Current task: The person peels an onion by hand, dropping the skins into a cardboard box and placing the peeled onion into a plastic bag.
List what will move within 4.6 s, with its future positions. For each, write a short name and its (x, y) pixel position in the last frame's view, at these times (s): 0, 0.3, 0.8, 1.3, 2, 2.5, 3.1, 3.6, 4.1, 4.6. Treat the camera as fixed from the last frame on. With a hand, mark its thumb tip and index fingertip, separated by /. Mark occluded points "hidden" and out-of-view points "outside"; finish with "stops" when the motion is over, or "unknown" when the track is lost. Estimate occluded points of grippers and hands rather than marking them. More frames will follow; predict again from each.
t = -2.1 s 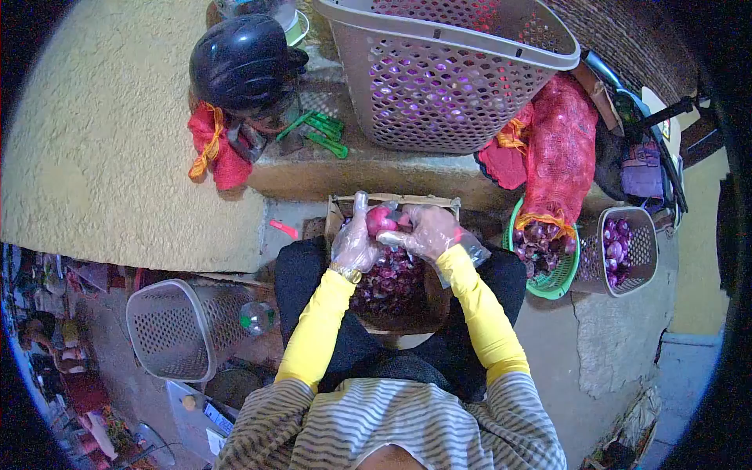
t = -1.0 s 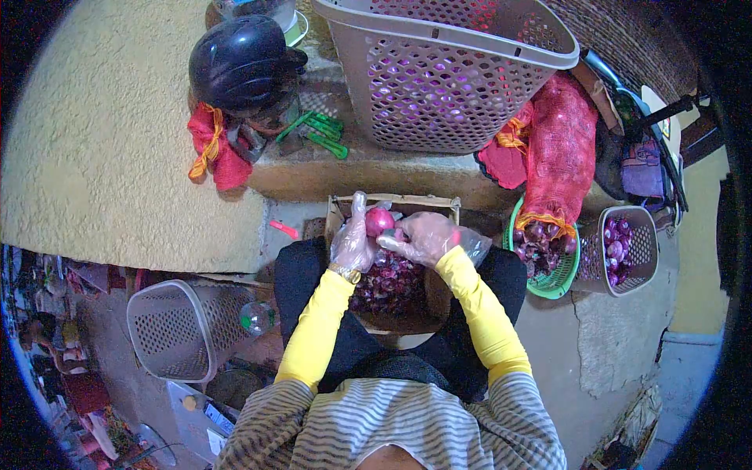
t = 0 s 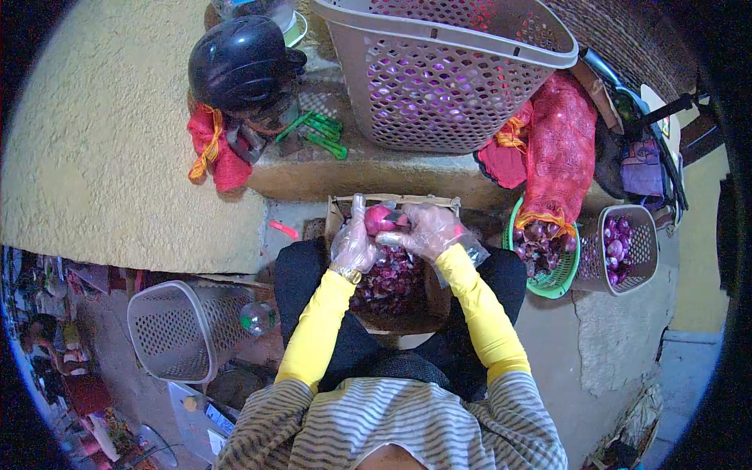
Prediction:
small knife with pink handle: (399, 220) (399, 219) (399, 225) (398, 229) (400, 220) (397, 236) (401, 219) (399, 222) (397, 236) (400, 218)
right hand: (381, 243)/(405, 225) (381, 240)/(406, 227) (380, 237)/(404, 235) (382, 242)/(404, 233) (381, 241)/(405, 227) (379, 252)/(405, 242) (380, 242)/(405, 224) (382, 235)/(406, 232) (382, 251)/(406, 243) (380, 245)/(406, 227)

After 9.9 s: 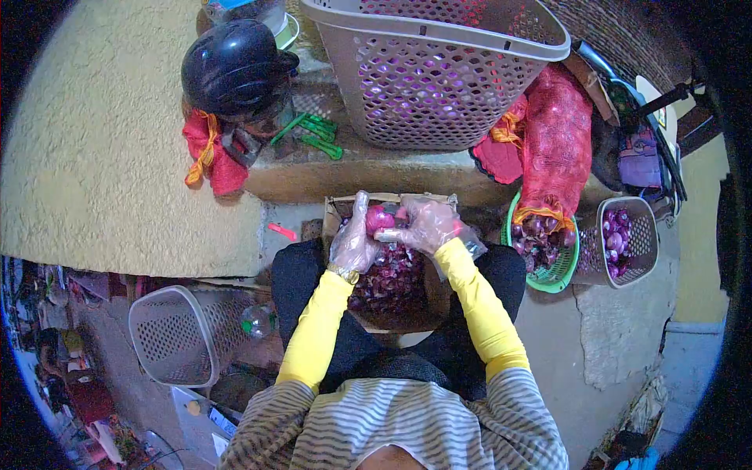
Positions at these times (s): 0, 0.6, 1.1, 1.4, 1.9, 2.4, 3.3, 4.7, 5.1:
small knife with pink handle: (399, 211) (399, 214) (400, 212) (399, 213) (398, 217) (395, 227) (396, 230) (398, 224) (400, 215)
left hand: (356, 197)/(384, 207) (359, 196)/(390, 207) (356, 194)/(387, 204) (359, 195)/(390, 204) (356, 194)/(391, 202) (358, 195)/(385, 208) (350, 193)/(373, 195) (357, 194)/(387, 212) (359, 193)/(385, 211)
right hand: (381, 237)/(403, 216) (381, 229)/(404, 223) (380, 234)/(404, 219) (381, 230)/(406, 223) (380, 228)/(407, 227) (378, 239)/(402, 234) (380, 257)/(405, 237) (382, 237)/(404, 230) (382, 236)/(408, 224)

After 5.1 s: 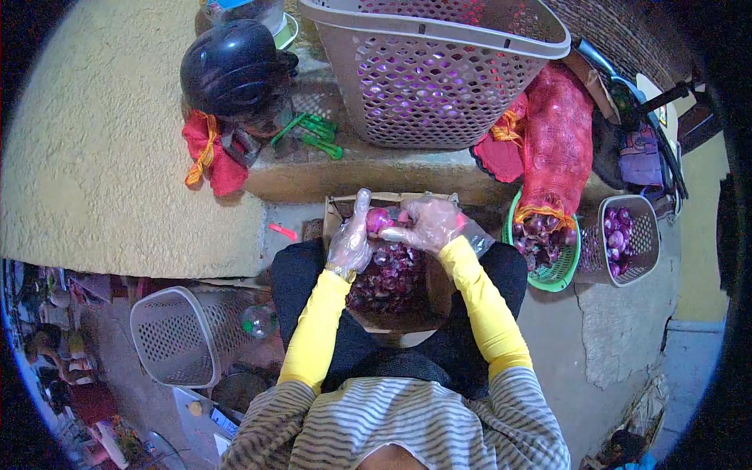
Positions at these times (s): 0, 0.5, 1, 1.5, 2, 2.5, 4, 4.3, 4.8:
small knife with pink handle: (401, 215) (398, 217) (396, 234) (396, 238) (404, 217) (400, 223) (405, 224) (406, 218) (405, 217)
left hand: (359, 193)/(386, 211) (358, 197)/(387, 212) (362, 198)/(384, 207) (353, 194)/(373, 203) (377, 198)/(389, 216) (377, 200)/(387, 219) (362, 198)/(387, 207) (366, 199)/(382, 199) (356, 194)/(370, 198)
right hand: (382, 236)/(408, 223) (380, 234)/(404, 226) (380, 250)/(405, 241) (382, 257)/(404, 243) (388, 241)/(413, 221) (386, 245)/(412, 226) (391, 244)/(415, 227) (391, 242)/(415, 225) (391, 235)/(415, 224)

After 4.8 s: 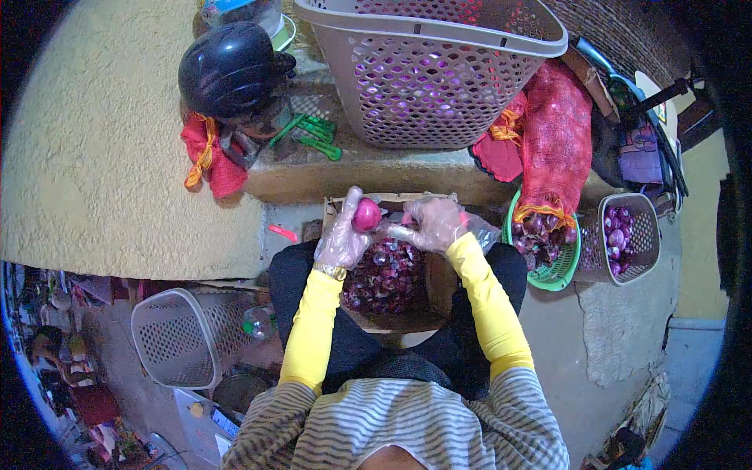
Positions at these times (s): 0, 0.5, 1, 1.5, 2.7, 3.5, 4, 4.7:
left hand: (354, 195)/(368, 198) (350, 194)/(370, 201) (361, 200)/(382, 203) (363, 198)/(391, 206) (363, 196)/(388, 203) (364, 198)/(388, 203) (365, 198)/(385, 205) (359, 195)/(380, 203)

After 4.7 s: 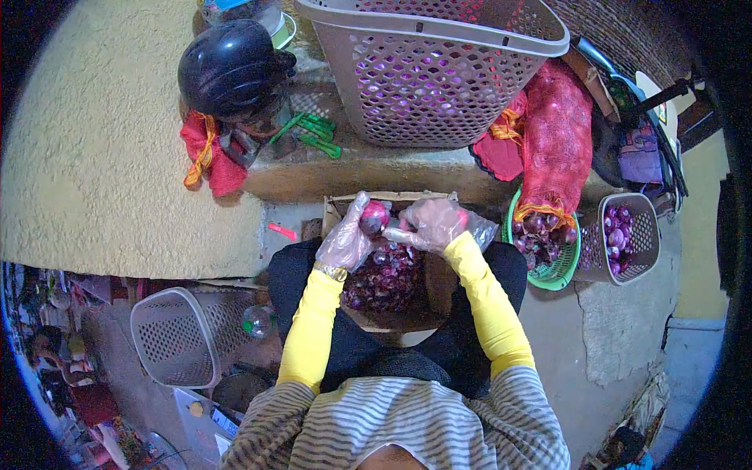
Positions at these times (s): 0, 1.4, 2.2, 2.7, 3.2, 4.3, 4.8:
small knife with pink handle: (401, 223) (401, 211) (402, 208) (404, 204) (401, 217) (403, 213) (399, 217)
right hand: (387, 238)/(411, 231) (386, 217)/(407, 219) (384, 228)/(412, 212) (386, 223)/(410, 209) (381, 227)/(408, 228) (384, 221)/(405, 216) (380, 237)/(407, 222)

